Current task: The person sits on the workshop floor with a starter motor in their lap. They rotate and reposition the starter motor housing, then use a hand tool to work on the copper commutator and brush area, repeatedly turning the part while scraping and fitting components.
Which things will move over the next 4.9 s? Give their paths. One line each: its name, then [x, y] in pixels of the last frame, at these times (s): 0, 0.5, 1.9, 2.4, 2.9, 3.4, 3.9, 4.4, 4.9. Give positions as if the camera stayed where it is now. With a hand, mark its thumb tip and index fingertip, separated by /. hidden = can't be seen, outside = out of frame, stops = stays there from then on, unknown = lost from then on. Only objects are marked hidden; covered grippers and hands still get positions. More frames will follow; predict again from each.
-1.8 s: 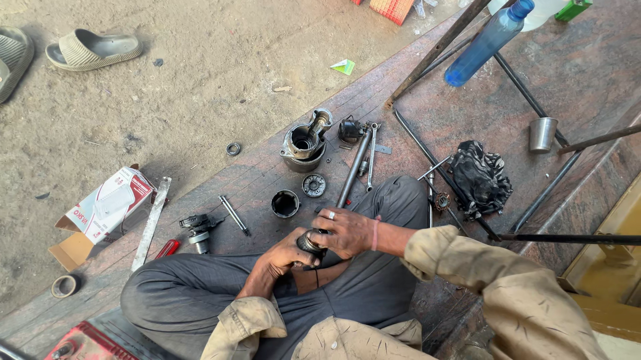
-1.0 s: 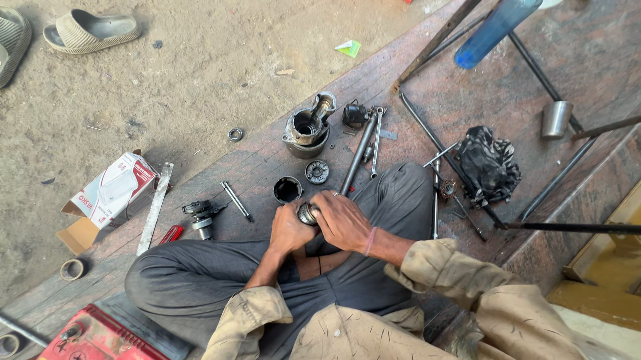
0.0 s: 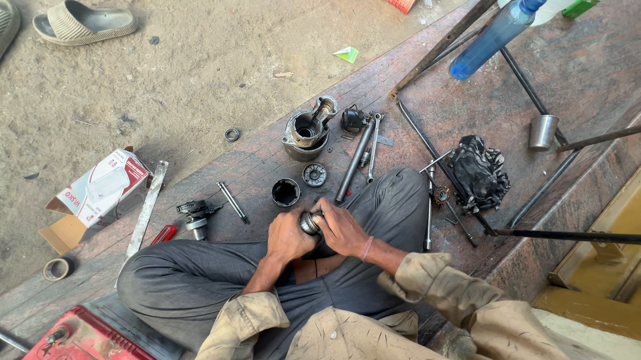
starter motor armature with copper commutator: [311, 223] [306, 217] [299, 215] [310, 217] [319, 219] [319, 217] [326, 229] [328, 228] [329, 235]
left hand: [314, 231]/[307, 217] [310, 224]/[304, 205] [312, 227]/[303, 210] [305, 229]/[299, 211] [313, 235]/[307, 211] [314, 235]/[307, 204] [338, 241]/[327, 218] [324, 239]/[321, 219] [327, 249]/[326, 232]
right hand: [312, 216]/[313, 209] [310, 215]/[309, 205] [312, 218]/[306, 200] [313, 199]/[321, 212] [325, 204]/[329, 213] [328, 204]/[331, 206] [336, 224]/[336, 211] [333, 215]/[334, 210] [331, 225]/[334, 219]

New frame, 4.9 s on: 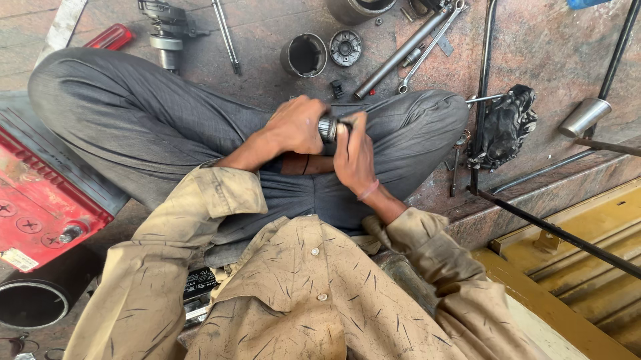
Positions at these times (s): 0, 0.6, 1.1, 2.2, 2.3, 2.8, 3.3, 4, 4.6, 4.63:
starter motor armature with copper commutator: [327, 128] [331, 142] [327, 124] [340, 113] [338, 113] [333, 119] [322, 94] [317, 91] [318, 59] [317, 58]
left hand: [317, 141]/[322, 122] [320, 164]/[327, 153] [316, 128]/[320, 112] [331, 122]/[335, 104] [334, 128]/[340, 105] [324, 120]/[330, 103] [316, 104]/[326, 77] [305, 98]/[321, 71] [316, 69]/[337, 25] [314, 70]/[336, 26]
right hand: [337, 118]/[342, 113] [337, 155]/[342, 143] [337, 103]/[335, 97] [351, 110]/[358, 102] [351, 125]/[356, 113] [344, 101]/[349, 95] [421, 84]/[424, 73] [400, 111]/[406, 91] [305, 56]/[327, 38] [305, 54]/[327, 38]

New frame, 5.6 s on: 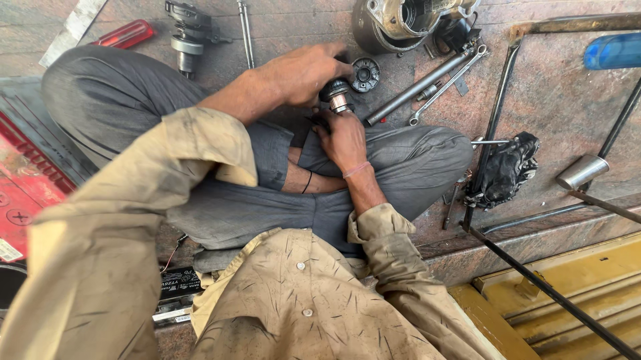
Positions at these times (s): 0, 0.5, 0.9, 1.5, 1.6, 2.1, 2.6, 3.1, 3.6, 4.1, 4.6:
starter motor armature with copper commutator: [335, 92] [333, 98] [334, 97] [337, 104] stops
thin metal scraper blade: [319, 120] [340, 118] [356, 116] [348, 124] [348, 123] [347, 126] [346, 129] [346, 129] [344, 131] [347, 129] [346, 122]
left hand: [316, 101]/[353, 74] [322, 96]/[351, 83] [320, 104]/[350, 85] [333, 107]/[360, 81] [332, 107]/[360, 82] [334, 106]/[360, 82] [336, 109]/[356, 87] [335, 105]/[356, 83] [335, 109]/[357, 87] stops
right hand: [307, 119]/[308, 103] [318, 104]/[328, 93] [362, 117]/[359, 107] [349, 128]/[356, 122] [348, 128]/[356, 122] [342, 125]/[347, 123] [338, 125]/[345, 124] [341, 128]/[345, 125] [337, 127]/[342, 125] [340, 125]/[345, 124] [342, 126]/[347, 124]

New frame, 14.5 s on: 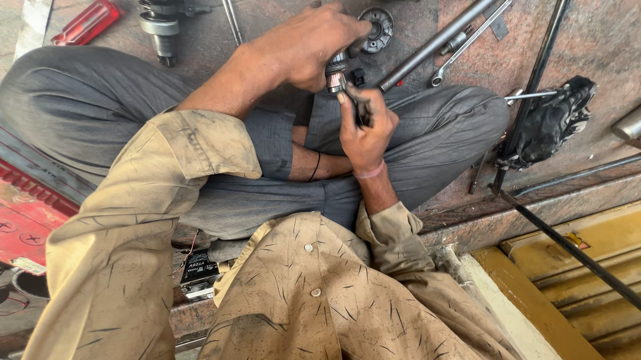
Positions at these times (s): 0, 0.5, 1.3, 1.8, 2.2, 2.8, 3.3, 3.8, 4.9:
left hand: [328, 75]/[359, 37] [326, 73]/[358, 34] [324, 71]/[357, 35] [324, 74]/[352, 45] [322, 73]/[347, 44] [322, 74]/[345, 43] [322, 73]/[347, 41] [324, 71]/[346, 41] [323, 75]/[340, 47]
right hand: [342, 95]/[350, 93] [341, 95]/[348, 96] [342, 92]/[349, 91] [343, 92]/[351, 92] [339, 86]/[346, 86] [334, 78]/[341, 81] [339, 88]/[349, 91] [337, 87]/[346, 91] [337, 89]/[344, 89]

